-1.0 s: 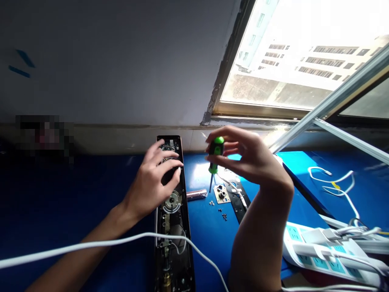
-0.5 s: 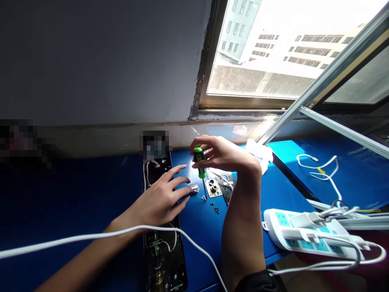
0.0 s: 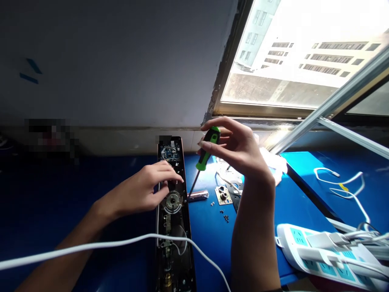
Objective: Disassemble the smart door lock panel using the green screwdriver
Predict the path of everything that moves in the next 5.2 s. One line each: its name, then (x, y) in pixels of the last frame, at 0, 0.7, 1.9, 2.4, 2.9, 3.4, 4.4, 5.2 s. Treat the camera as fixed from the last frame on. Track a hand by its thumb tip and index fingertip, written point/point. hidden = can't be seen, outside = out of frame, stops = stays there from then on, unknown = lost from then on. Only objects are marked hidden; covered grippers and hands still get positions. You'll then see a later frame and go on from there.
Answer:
green and black screwdriver: (204, 157) (191, 136) (189, 139) (189, 137) (188, 126) (172, 128) (153, 140) (150, 152)
left hand: (167, 184)/(184, 184) (165, 171)/(166, 171) (164, 184)/(176, 179) (164, 183)/(176, 175) (162, 175)/(171, 159) (157, 171)/(155, 166) (157, 179)/(156, 176) (160, 179)/(160, 173)
right hand: (202, 148)/(203, 133) (193, 126)/(203, 111) (189, 127)/(194, 107) (186, 127)/(194, 103) (176, 132)/(201, 90) (168, 138)/(178, 91) (153, 150)/(142, 114) (147, 152)/(137, 132)

